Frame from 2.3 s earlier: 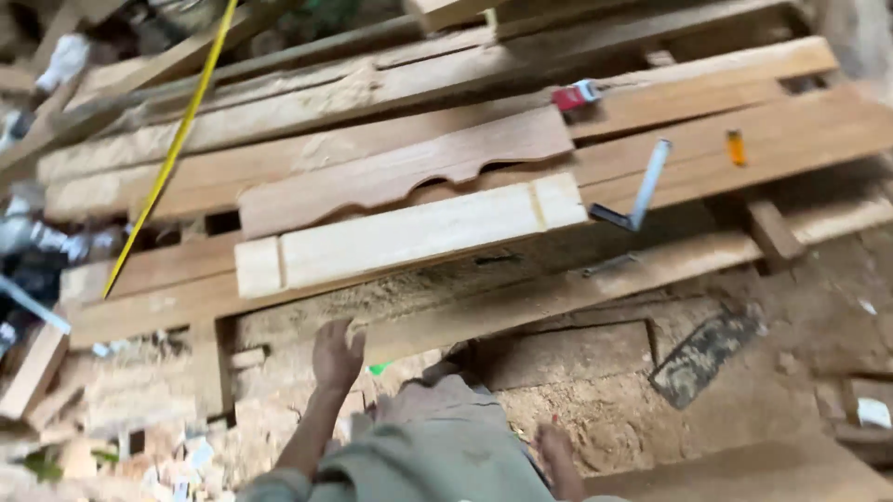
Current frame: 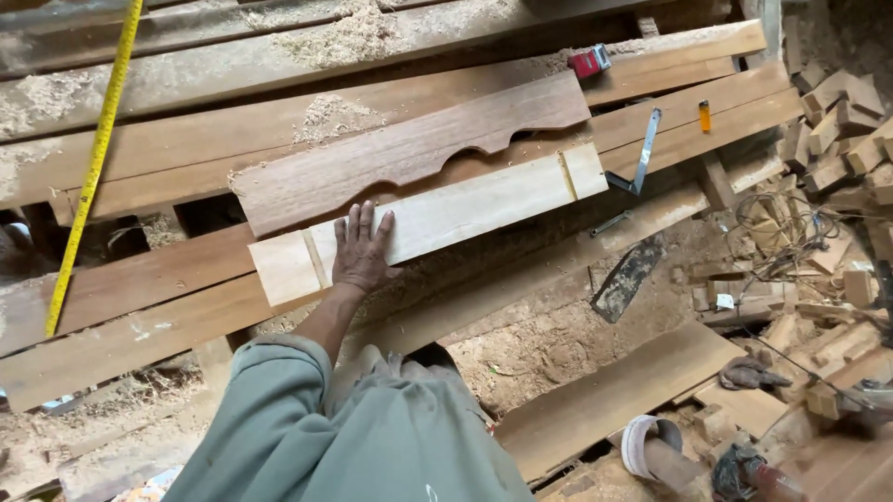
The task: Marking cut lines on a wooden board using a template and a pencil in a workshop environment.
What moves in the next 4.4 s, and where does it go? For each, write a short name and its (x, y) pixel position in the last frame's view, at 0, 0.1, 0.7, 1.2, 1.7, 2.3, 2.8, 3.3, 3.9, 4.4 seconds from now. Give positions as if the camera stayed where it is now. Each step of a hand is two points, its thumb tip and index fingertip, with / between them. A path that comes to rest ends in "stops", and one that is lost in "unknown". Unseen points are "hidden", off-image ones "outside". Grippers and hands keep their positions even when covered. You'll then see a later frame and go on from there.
pale grooved wooden board: (435, 220) (436, 222) (442, 217) (448, 217) (453, 218) stops
red-tipped pencil: hidden hidden (493, 396) (552, 372) (555, 346) (554, 337) (554, 335) (562, 332) (564, 336) (562, 344)
left hand: (401, 276)/(391, 216) (401, 276)/(391, 216) (399, 276)/(387, 213) (404, 276)/(390, 215) (414, 273)/(389, 217) (413, 273)/(389, 215) (416, 273)/(389, 216) (416, 275)/(391, 218) (466, 261)/(447, 198) (427, 194)/(415, 186)

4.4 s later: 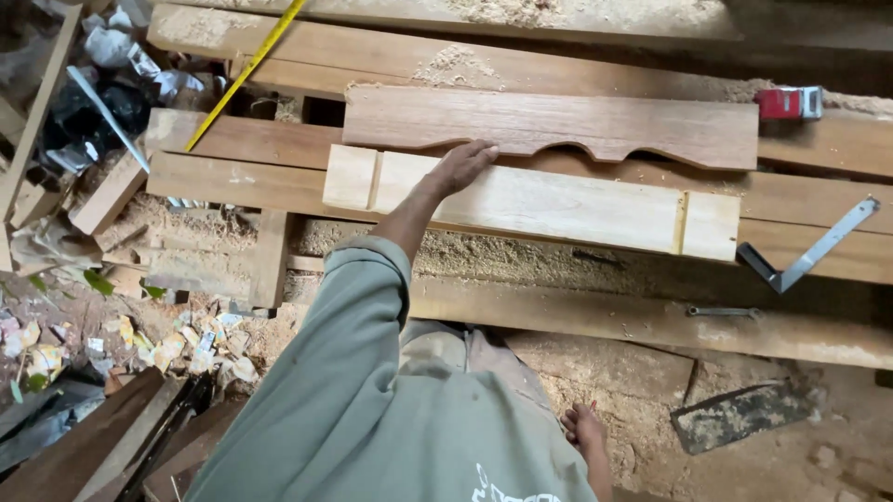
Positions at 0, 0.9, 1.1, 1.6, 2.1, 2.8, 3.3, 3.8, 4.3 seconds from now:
pale grooved wooden board: (523, 202) (509, 197) (508, 198) (511, 187) (514, 200) (508, 197) (503, 201) (506, 202) (499, 212)
red-tipped pencil: (593, 407) (600, 393) (600, 385) (592, 386) (583, 378) (539, 384) (513, 380) (502, 400) (491, 419)
left hand: (498, 150)/(497, 144) (472, 234)/(489, 160) (471, 232)/(489, 161) (469, 209)/(486, 157) (474, 241)/(487, 167) (462, 240)/(483, 160) (498, 248)/(519, 168) (502, 244)/(523, 168) (491, 248)/(517, 180)
right hand: (574, 403)/(574, 407) (582, 389)/(580, 395) (582, 380)/(574, 384) (572, 383)/(569, 388) (564, 380)/(559, 382) (524, 375)/(513, 381) (501, 374)/(491, 391) (478, 398)/(473, 411) (473, 411)/(467, 416)

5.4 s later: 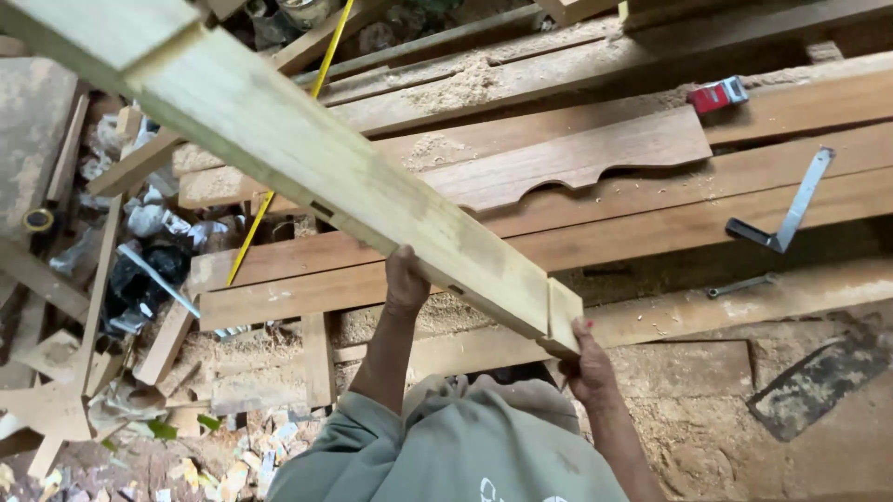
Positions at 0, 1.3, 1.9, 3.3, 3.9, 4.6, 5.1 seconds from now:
pale grooved wooden board: (384, 202) (462, 257) (454, 249) (469, 273) stops
scalloped wooden template: (544, 163) (544, 163) (544, 163) (554, 65) (414, 208) (488, 242) (467, 237)
red-tipped pencil: (586, 325) (661, 212) (655, 226) (604, 317) (596, 305) (697, 195) (680, 229)
left hand: (408, 250)/(411, 228) (469, 288)/(463, 305) (425, 293)/(417, 234) (517, 179)/(491, 99) (441, 234)/(424, 207) (475, 287)/(469, 295) (344, 277)/(295, 276)
right hand: (576, 317)/(563, 328) (635, 224)/(648, 222) (625, 235)/(644, 232) (587, 320)/(589, 316) (581, 306)/(584, 313) (674, 208)/(689, 197) (651, 231)/(677, 226)

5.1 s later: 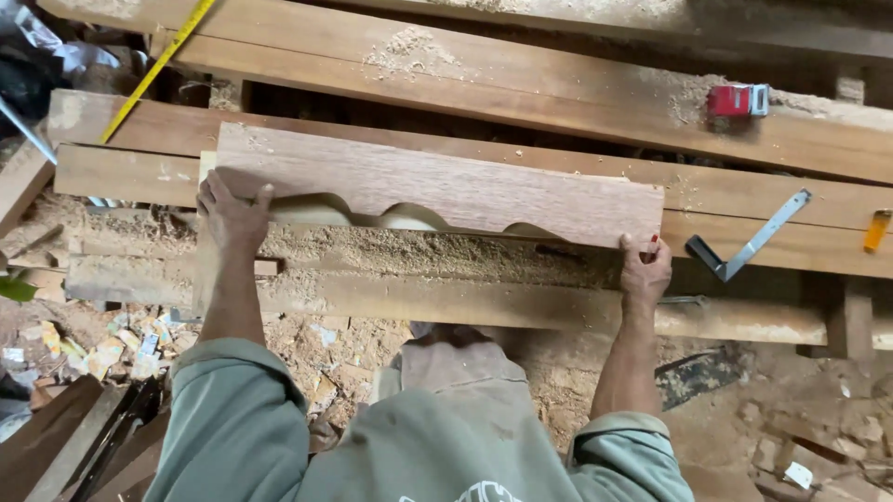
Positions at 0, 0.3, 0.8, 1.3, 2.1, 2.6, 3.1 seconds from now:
scalloped wooden template: (435, 187) (441, 182) (462, 187) (459, 195) (431, 197) (432, 200) (435, 194)
red-tipped pencil: (653, 243) (672, 233) (681, 236) (651, 252) (637, 256) stops
left hand: (275, 190)/(209, 172) (288, 202)/(217, 177) (308, 228)/(253, 200) (297, 233)/(248, 202) (278, 227)/(231, 202) (282, 219)/(226, 203) (279, 212)/(223, 211)
right hand: (625, 236)/(651, 238) (636, 228)/(659, 228) (653, 224)/(670, 230) (636, 229)/(640, 236) (615, 239)/(624, 244) stops

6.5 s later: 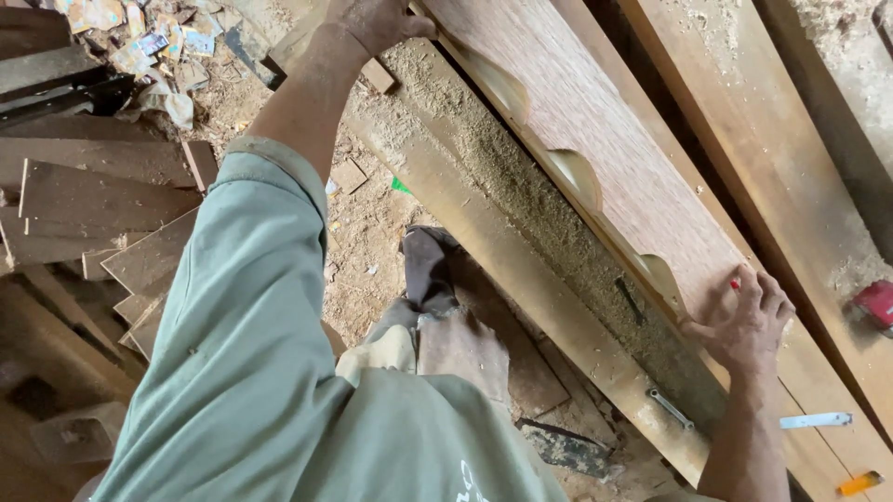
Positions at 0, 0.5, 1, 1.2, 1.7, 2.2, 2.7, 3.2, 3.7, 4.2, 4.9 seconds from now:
scalloped wooden template: (593, 128) (594, 130) (600, 141) (597, 144) (596, 147) (607, 157) (609, 157) (611, 143) (628, 173) (621, 187) (597, 151)
red-tipped pencil: (734, 284) (731, 288) (732, 290) (729, 289) (726, 289) (731, 290) (729, 292) (721, 335) (501, 333) (494, 362) (405, 212)
right hand: (682, 326)/(737, 266) (682, 329)/(736, 267) (681, 331)/(734, 272) (679, 330)/(732, 271) (675, 331)/(734, 272) (687, 339)/(737, 278) (682, 338)/(741, 277) (684, 315)/(742, 323) (497, 331)/(496, 328) (520, 364)/(501, 339) (434, 199)/(431, 208)

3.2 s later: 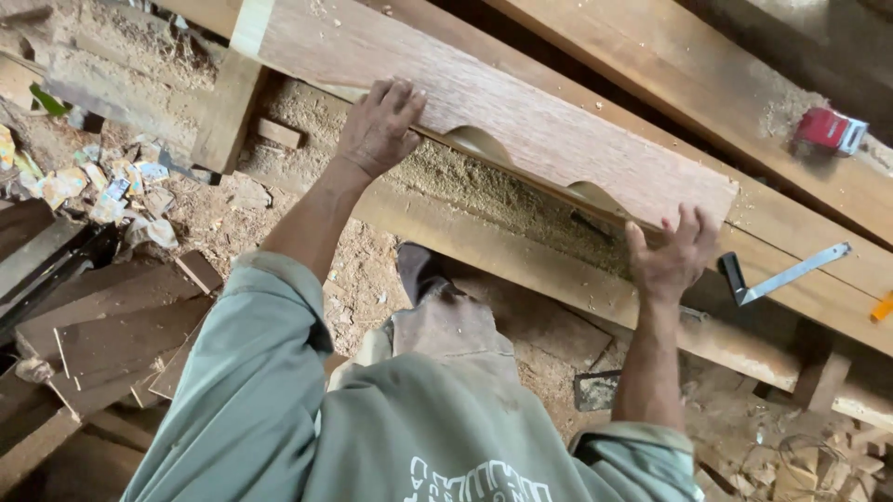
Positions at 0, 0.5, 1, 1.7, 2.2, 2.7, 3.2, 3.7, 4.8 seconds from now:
scalloped wooden template: (495, 106) (522, 123) (531, 135) (496, 115) (500, 116) (501, 138) (491, 123) (492, 122) (485, 119)
red-tipped pencil: (664, 224) (494, 305) (497, 333) (353, 240) (396, 216) (564, 307) (711, 278) (696, 260) (686, 252)
left hand: (421, 137)/(422, 96) (454, 80)/(451, 32) (454, 83)/(456, 42) (446, 78)/(442, 46) (449, 75)/(445, 44) (439, 89)/(434, 55) (403, 49)/(378, 6) (276, 64)/(243, 72) (265, 52)/(220, 40)
right hand: (628, 222)/(676, 206) (490, 305)/(489, 303) (519, 324)/(497, 310) (372, 219)/(376, 227) (412, 198)/(429, 201) (571, 293)/(575, 287) (710, 264)/(703, 265) (686, 230)/(697, 242) (669, 223)/(690, 234)

